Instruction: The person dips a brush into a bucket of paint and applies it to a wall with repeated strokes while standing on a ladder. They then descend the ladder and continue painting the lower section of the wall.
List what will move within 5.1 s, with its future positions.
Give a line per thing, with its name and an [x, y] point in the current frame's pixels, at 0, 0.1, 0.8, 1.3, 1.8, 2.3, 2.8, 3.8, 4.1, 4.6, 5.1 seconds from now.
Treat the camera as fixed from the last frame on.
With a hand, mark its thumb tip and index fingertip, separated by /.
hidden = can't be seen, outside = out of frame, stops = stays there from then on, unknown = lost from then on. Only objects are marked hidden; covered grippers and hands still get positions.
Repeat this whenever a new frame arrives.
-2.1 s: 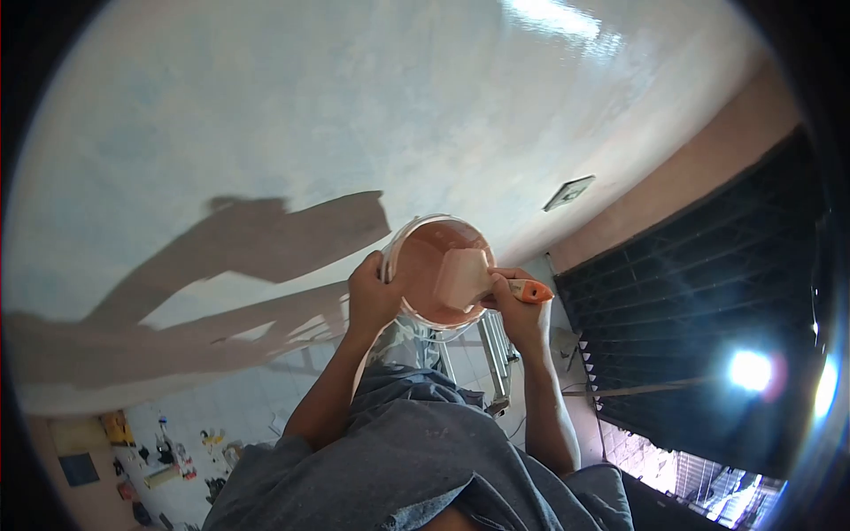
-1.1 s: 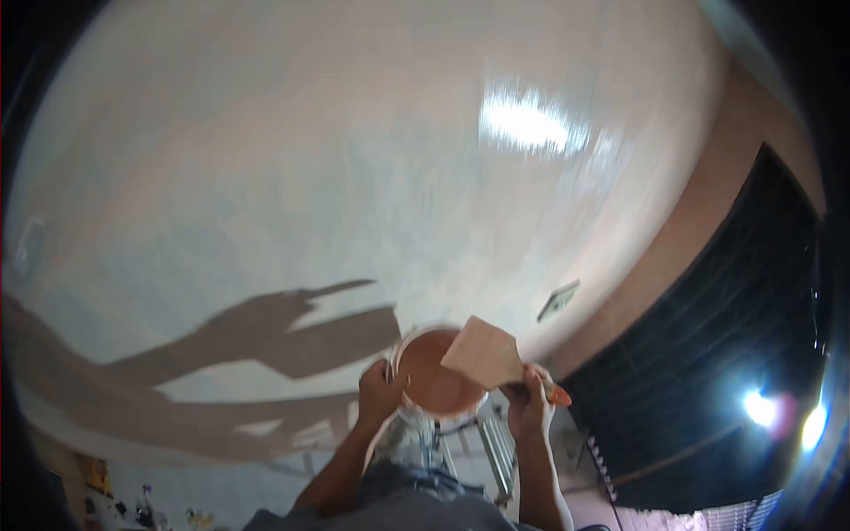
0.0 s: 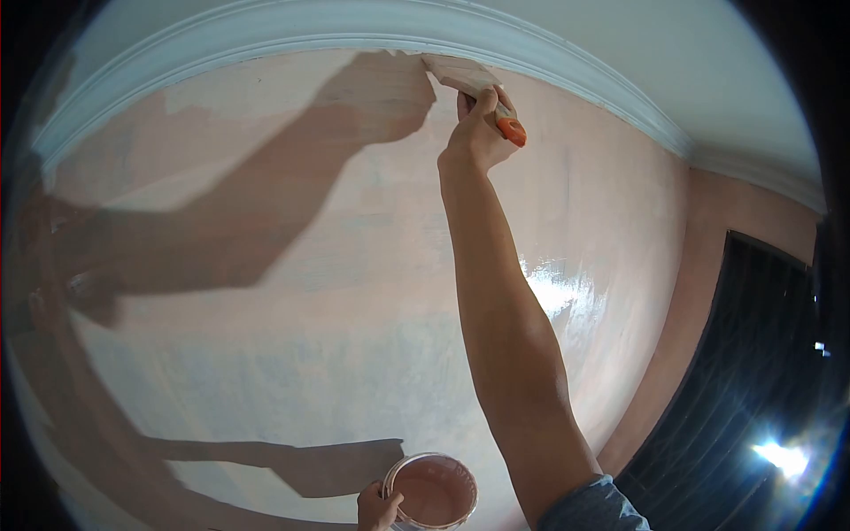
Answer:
wide paintbrush with orange handle tip: [481, 90] [479, 87] [500, 96] [501, 93] [504, 96] [504, 142] [458, 211] [474, 371] [477, 304] [486, 259] [494, 277]
right hand: [491, 89]/[489, 87] [491, 86]/[487, 83] [513, 96]/[509, 93] [514, 91]/[511, 90] [515, 96]/[510, 95] [513, 142]/[509, 138] [466, 211]/[466, 206] [482, 372]/[485, 365] [480, 294]/[479, 297] [490, 260]/[492, 257] [491, 267]/[495, 265]

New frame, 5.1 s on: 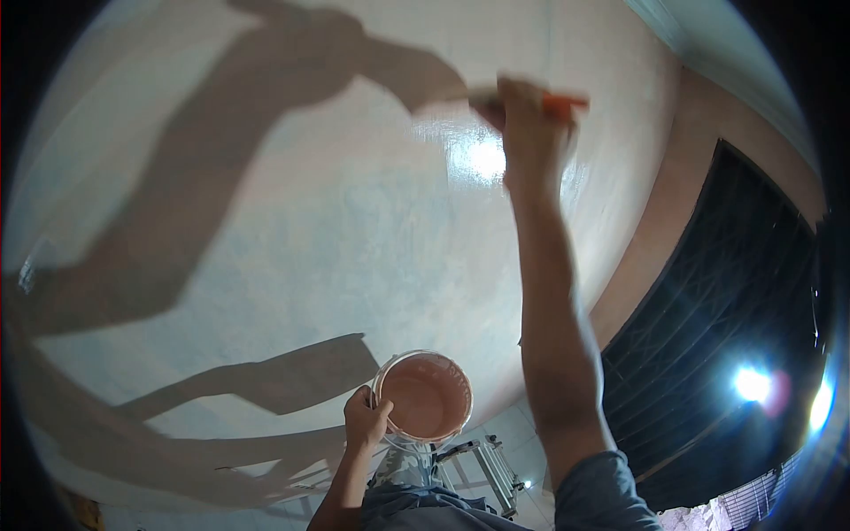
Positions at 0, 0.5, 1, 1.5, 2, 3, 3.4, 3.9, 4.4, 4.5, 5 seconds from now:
wide paintbrush with orange handle tip: [505, 100] [501, 93] [498, 44] [468, 270] [485, 37] [499, 167] [493, 291] [553, 176] [546, 253] [565, 207] [512, 314]
right hand: [503, 83]/[504, 84] [513, 95]/[508, 94] [508, 49]/[504, 45] [475, 263]/[474, 260] [463, 23]/[472, 20] [512, 177]/[505, 170] [500, 293]/[496, 288] [565, 189]/[558, 182] [554, 248]/[548, 245] [576, 208]/[570, 204] [523, 315]/[521, 312]

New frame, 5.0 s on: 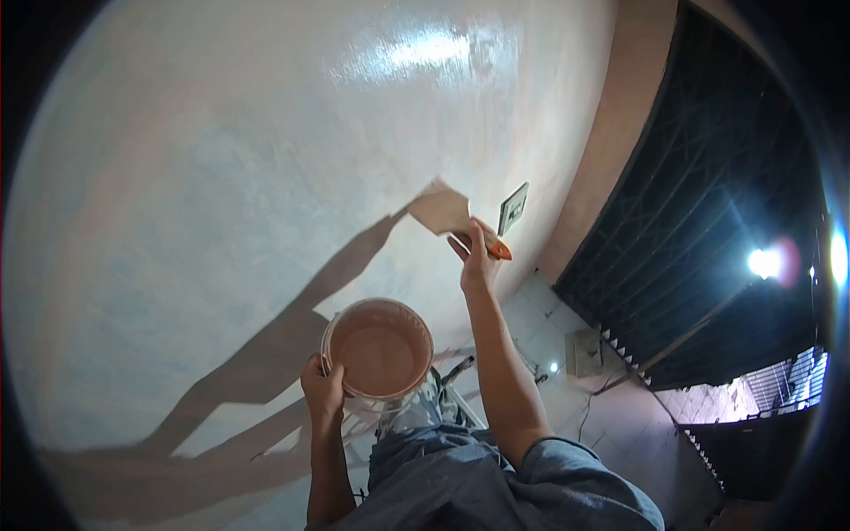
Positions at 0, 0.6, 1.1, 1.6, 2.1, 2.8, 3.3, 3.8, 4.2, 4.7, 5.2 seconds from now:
white bucket of pink paint: [380, 350] [377, 351] [374, 346] [379, 343] [379, 345] [378, 343] [379, 344] [381, 340] [394, 337] [411, 335] [425, 337]
wide paintbrush with orange handle tip: [462, 224] [486, 125] [489, 210] [491, 179] [510, 143] [503, 239] [510, 167] [520, 223] [530, 317] [531, 359] [527, 379]
left hand: [339, 365]/[332, 369] [339, 365]/[335, 358] [336, 357]/[331, 356] [343, 355]/[338, 353] [341, 358]/[335, 356] [342, 353]/[338, 348] [344, 351]/[339, 350] [346, 351]/[338, 350] [357, 348]/[353, 341] [375, 341]/[370, 338] [389, 337]/[387, 328]
right hand: [475, 223]/[473, 218] [502, 132]/[498, 128] [493, 205]/[492, 204] [506, 187]/[502, 183] [517, 142]/[514, 142] [507, 236]/[508, 235] [521, 170]/[520, 166] [530, 224]/[527, 223] [526, 315]/[530, 314] [520, 364]/[525, 361] [515, 381]/[520, 380]

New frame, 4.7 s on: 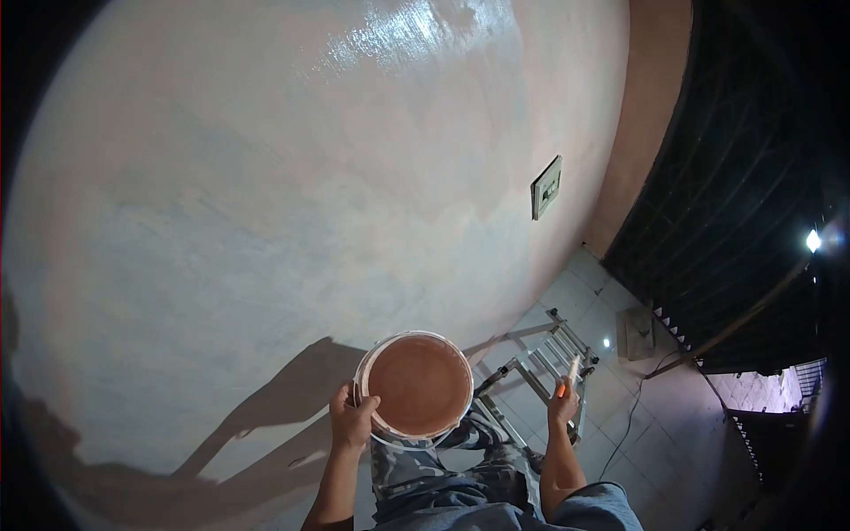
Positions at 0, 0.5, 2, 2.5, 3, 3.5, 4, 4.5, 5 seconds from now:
white bucket of pink paint: [416, 385] [434, 383] [483, 334] [477, 343] [444, 379] [435, 399] [424, 405] stops
wide paintbrush with orange handle tip: [570, 376] [565, 397] [575, 393] [576, 391] [577, 390] [580, 367] [531, 375] [488, 417] [429, 423]
left hand: [374, 395]/[368, 392] [391, 388]/[389, 377] [448, 337]/[446, 329] [446, 349]/[444, 341] [411, 387]/[407, 385] [405, 407]/[398, 414] [395, 415]/[390, 416] [399, 404]/[395, 408] [402, 405]/[399, 409]
right hand: [557, 381]/[563, 377] [552, 400]/[558, 398] [565, 396]/[570, 396] [567, 395]/[569, 395] [568, 391]/[574, 389] [579, 368]/[582, 360] [537, 391]/[537, 372] [503, 434]/[502, 410] [426, 426]/[433, 420]

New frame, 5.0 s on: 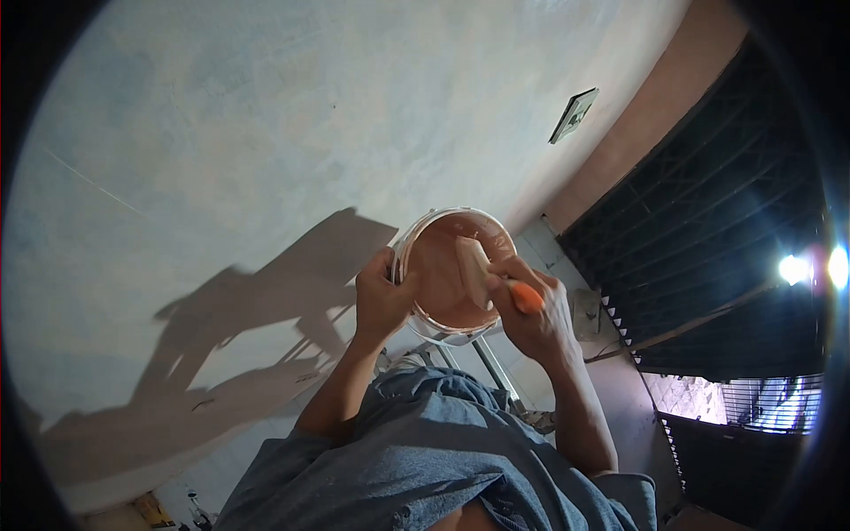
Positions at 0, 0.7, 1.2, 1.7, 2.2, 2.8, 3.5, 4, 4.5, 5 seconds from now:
white bucket of pink paint: [452, 271] [438, 266] stops
wide paintbrush with orange handle tip: [494, 279] [460, 261] [502, 271] [510, 275] [508, 262] [593, 5] hidden hidden hidden outside
left hand: [413, 273]/[404, 281] [403, 270]/[398, 269] [396, 264]/[390, 269] [398, 268]/[395, 265] [381, 268]/[379, 266] stops
right hand: [492, 280]/[498, 276] [452, 248]/[458, 251] [538, 253]/[512, 263] [523, 275]/[525, 269] [533, 269]/[529, 261] [666, 39]/[635, 19] unknown

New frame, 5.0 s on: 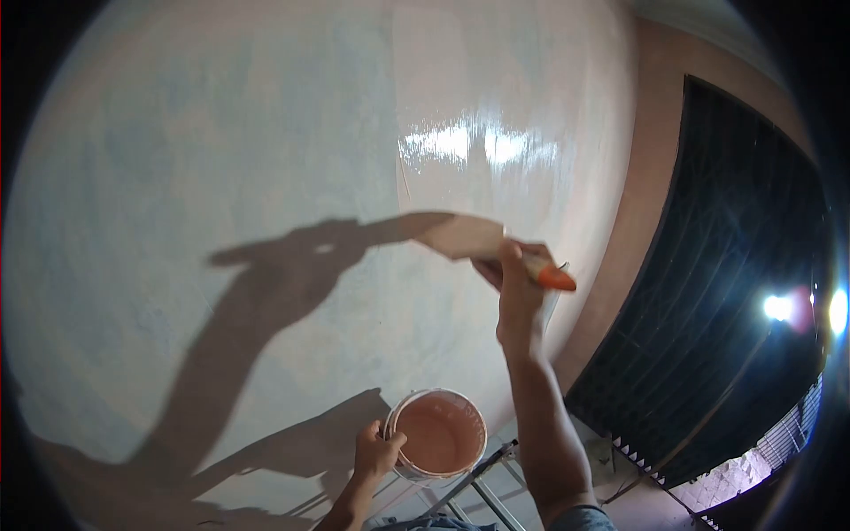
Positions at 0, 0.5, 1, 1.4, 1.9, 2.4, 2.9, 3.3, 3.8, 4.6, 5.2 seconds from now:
wide paintbrush with orange handle tip: [499, 250] [511, 3] [516, 219] [495, 20] [531, 89] [486, 183] [530, 203] [523, 183] [538, 226] [524, 300] [527, 329]
right hand: [510, 239]/[508, 240] outside/[521, 2] [529, 209]/[529, 211] [504, 15]/[505, 20] [544, 87]/[546, 93] [498, 187]/[495, 193] [537, 196]/[534, 197] [538, 195]/[535, 193] [545, 219]/[539, 221] [530, 290]/[526, 291] [535, 319]/[533, 318]

